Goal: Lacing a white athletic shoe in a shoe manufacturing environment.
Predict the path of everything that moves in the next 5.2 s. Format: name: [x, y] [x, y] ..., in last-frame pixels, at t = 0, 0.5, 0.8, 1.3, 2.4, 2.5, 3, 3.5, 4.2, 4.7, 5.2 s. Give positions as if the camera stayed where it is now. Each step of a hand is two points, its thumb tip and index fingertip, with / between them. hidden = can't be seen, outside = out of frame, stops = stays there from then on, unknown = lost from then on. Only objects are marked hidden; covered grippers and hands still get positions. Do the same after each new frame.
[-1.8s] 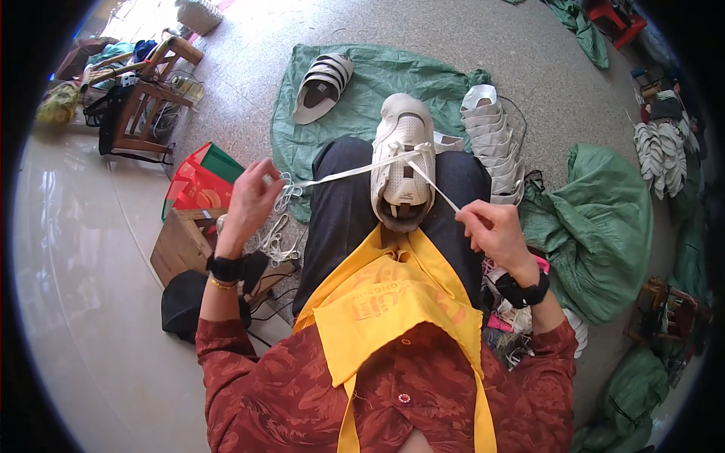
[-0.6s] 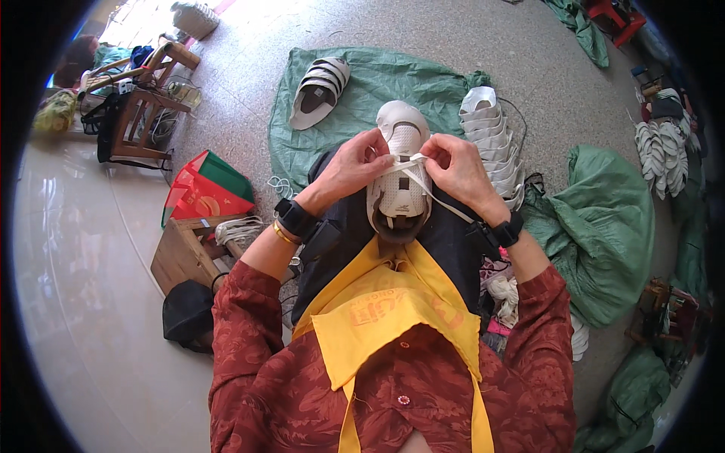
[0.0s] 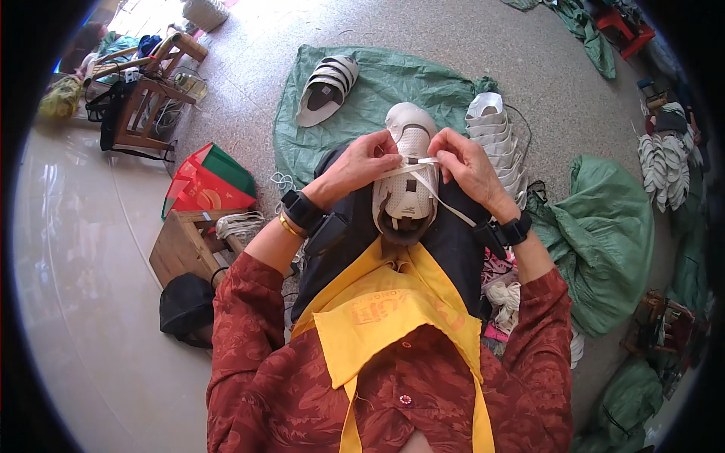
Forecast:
left hand: [401, 159]/[393, 159] [401, 156]/[395, 159] [402, 153]/[393, 159] [398, 161]/[395, 158] [371, 183]/[359, 185] [368, 187]/[356, 190] [383, 164]/[371, 159] [367, 179]/[357, 171] [296, 192]/[290, 187] [196, 172]/[190, 172] [158, 175]/[155, 178]
right hand: [441, 154]/[436, 153] [443, 149]/[435, 150] [441, 149]/[433, 150] [436, 197]/[445, 199] [441, 192]/[446, 189] [441, 193]/[444, 190] [429, 170]/[434, 162] [431, 188]/[434, 175] [524, 211]/[524, 207] [564, 225]/[563, 221] [587, 234]/[586, 230]

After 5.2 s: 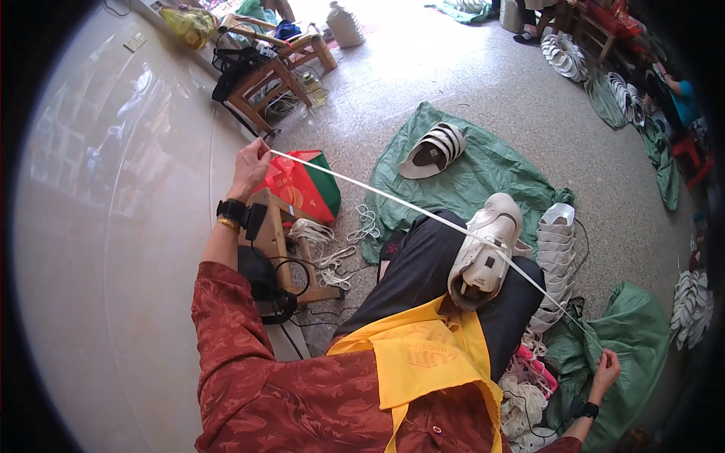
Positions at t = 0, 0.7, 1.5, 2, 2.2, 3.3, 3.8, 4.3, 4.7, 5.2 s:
left hand: [269, 151]/[265, 152] [257, 159]/[256, 158] [428, 263]/[424, 263] [459, 239]/[456, 237] [459, 239]/[457, 236] [475, 231]/[472, 232] [473, 238]/[470, 234] [475, 240]/[471, 237] [478, 238]/[468, 235] [480, 240]/[476, 234]
right hand: [605, 354]/[605, 350] [602, 361]/[603, 361] [524, 310]/[517, 306] [519, 257]/[520, 248] [515, 256]/[515, 246] [510, 253]/[513, 253] [510, 253]/[515, 252] [510, 255]/[514, 254] [505, 264]/[513, 259] [508, 265]/[512, 260]

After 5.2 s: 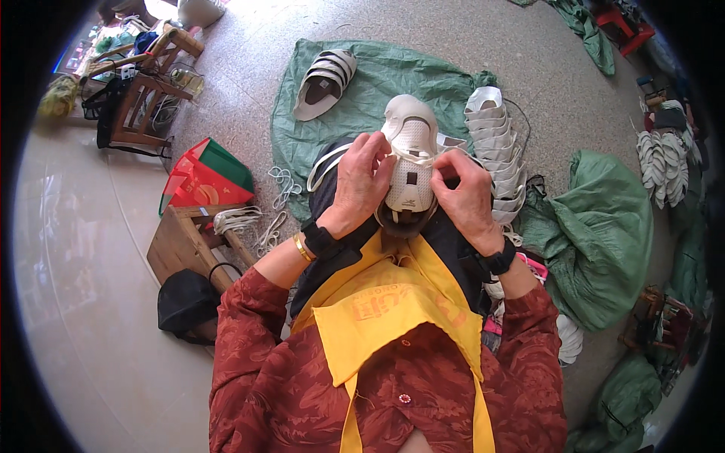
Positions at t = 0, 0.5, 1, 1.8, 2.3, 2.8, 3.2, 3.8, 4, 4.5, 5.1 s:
white athletic shoe: [408, 165] [407, 164] [406, 162] [414, 168] [430, 171] [430, 178] [417, 171] [404, 166] stops
white shoelace: [410, 159] [404, 155] [387, 154] [431, 160] [443, 149] [442, 150] [436, 160] [408, 166] [409, 165] [414, 164] [417, 166]
left hand: [392, 156]/[384, 152] [393, 172]/[386, 153] [391, 172]/[388, 158] [386, 170]/[384, 162] [387, 165]/[382, 161] [409, 153]/[411, 139] [411, 147]/[408, 153] [267, 166]/[258, 168] [356, 160]/[346, 148] [393, 159]/[388, 156] [394, 165]/[385, 159]
right hand: [437, 171]/[440, 164] [434, 170]/[430, 164] [397, 166]/[400, 161] [511, 163]/[511, 176] [514, 147]/[504, 158] [501, 133]/[489, 141] [536, 134]/[521, 148] [558, 215]/[554, 211] [489, 189]/[484, 184] [446, 179]/[447, 178] [463, 170]/[465, 157]

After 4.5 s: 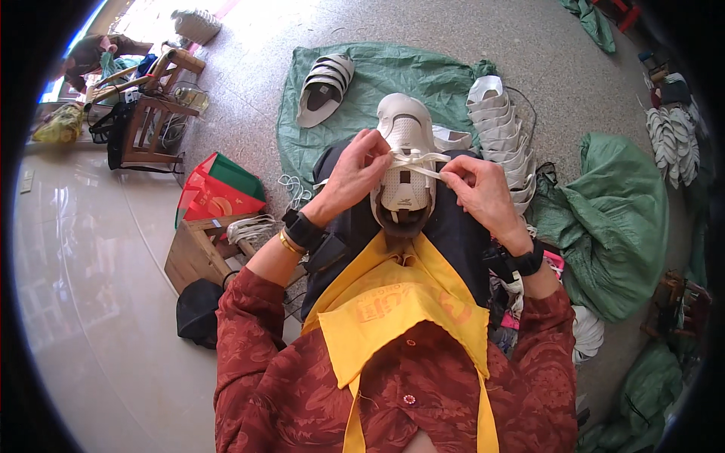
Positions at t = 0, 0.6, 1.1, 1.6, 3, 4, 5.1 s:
left hand: [390, 159]/[386, 156] [392, 164]/[383, 159] [392, 170]/[381, 169] [358, 175]/[346, 169] [356, 182]/[348, 193] [346, 176]/[338, 175] [237, 167]/[232, 168]
right hand: [445, 174]/[447, 174] [462, 164]/[464, 151] [439, 167]/[441, 164] [435, 168]/[436, 157] [451, 184]/[454, 180] [481, 173]/[480, 166] [568, 203]/[568, 198]

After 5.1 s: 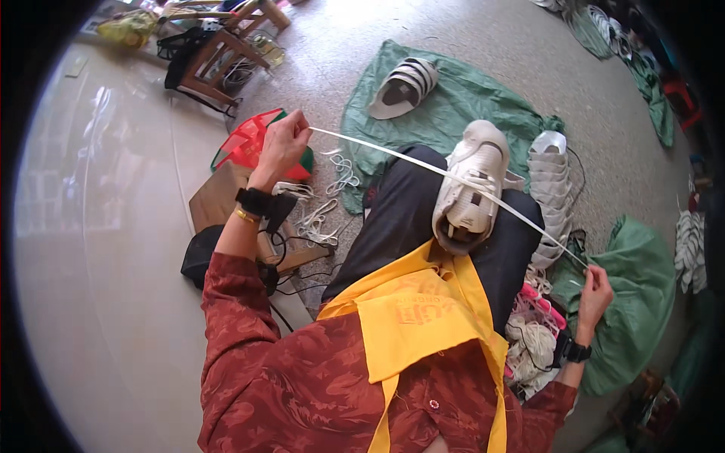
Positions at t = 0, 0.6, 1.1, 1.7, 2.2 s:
left hand: [307, 130]/[301, 129] [251, 120]/[246, 124] [257, 119]/[256, 119] [374, 193]/[368, 192] [431, 191]/[424, 188]
right hand: [591, 271]/[592, 267] [605, 282]/[606, 277] [585, 290]/[583, 298] [535, 250]/[530, 244] [506, 201]/[505, 188]

